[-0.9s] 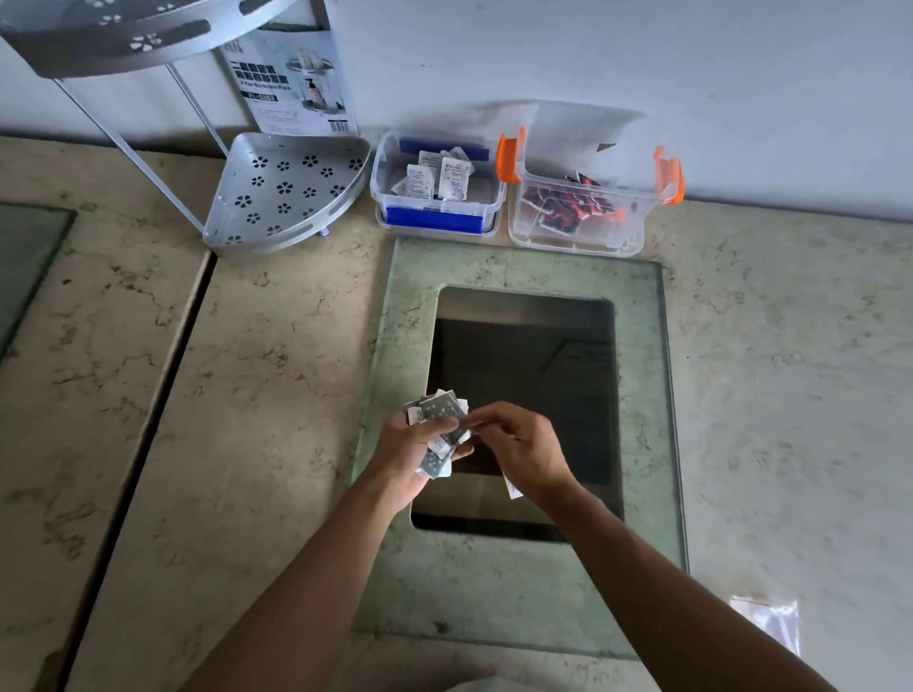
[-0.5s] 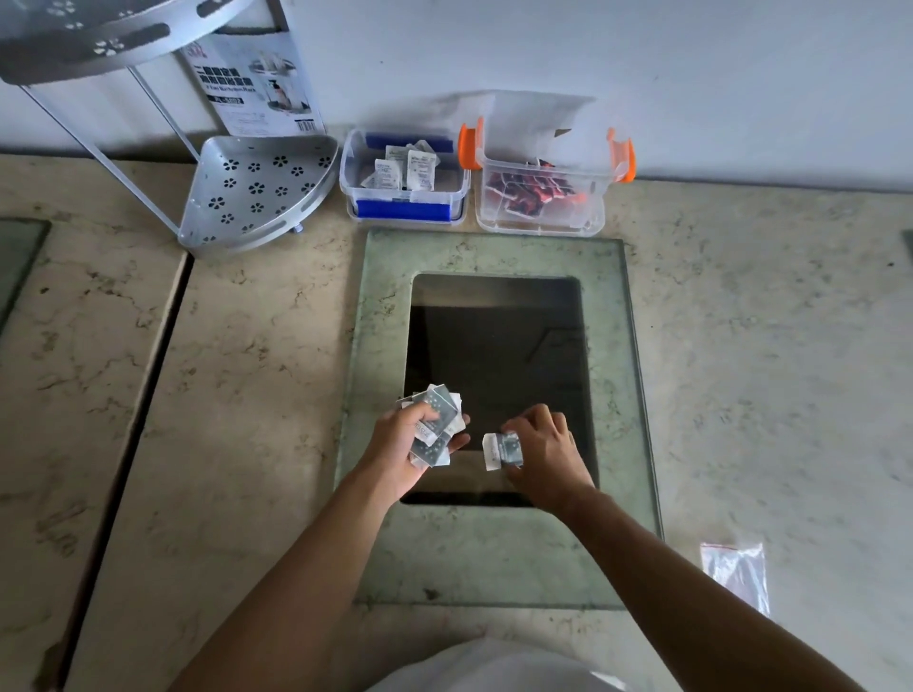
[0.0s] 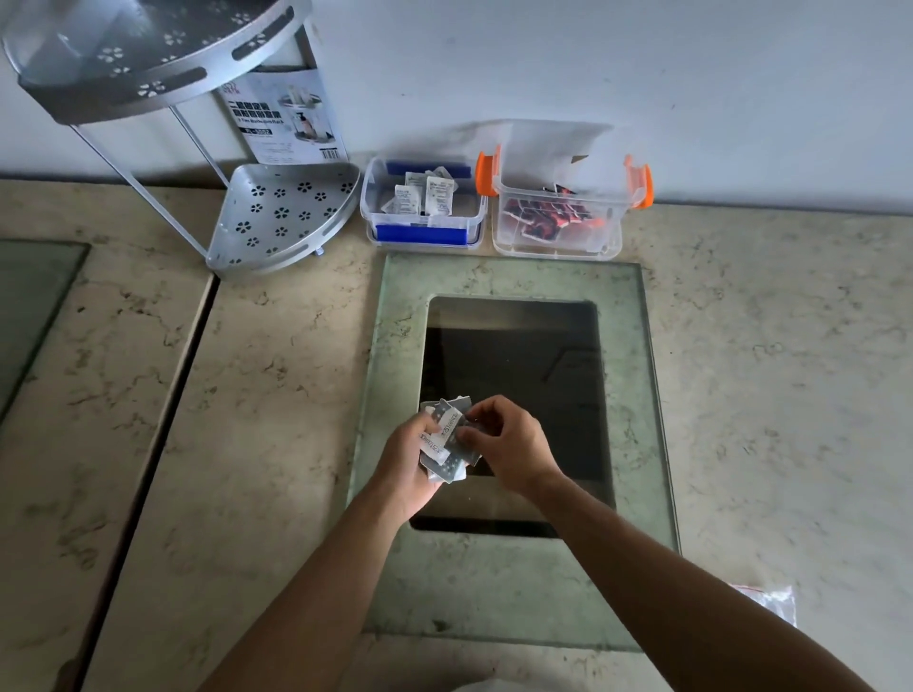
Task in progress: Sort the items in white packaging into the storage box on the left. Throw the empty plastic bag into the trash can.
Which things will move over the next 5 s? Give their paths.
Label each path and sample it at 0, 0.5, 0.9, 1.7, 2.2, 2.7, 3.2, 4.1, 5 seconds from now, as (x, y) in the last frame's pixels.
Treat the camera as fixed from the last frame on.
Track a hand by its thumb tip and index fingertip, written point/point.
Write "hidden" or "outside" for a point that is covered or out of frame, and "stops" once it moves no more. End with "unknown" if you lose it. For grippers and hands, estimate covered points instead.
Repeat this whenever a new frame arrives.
bunch of white sachets: (447, 438) (425, 307) (405, 196) (418, 195) (423, 195) (423, 195) (423, 195) hidden hidden
empty clear plastic bag: (769, 605) (769, 605) (769, 605) (769, 605) (769, 605) (769, 605) (742, 623) outside outside
left hand: (441, 435)/(457, 417) (419, 282)/(426, 278) (392, 188)/(396, 170) (390, 172)/(393, 169) (453, 309)/(445, 282) (536, 394)/(526, 362) (704, 573)/(698, 559) outside outside
right hand: (460, 429)/(472, 419) (429, 288)/(439, 274) (423, 188)/(422, 177) (421, 178)/(428, 173) (497, 313)/(519, 294) (605, 408)/(625, 380) (790, 633)/(798, 617) outside outside

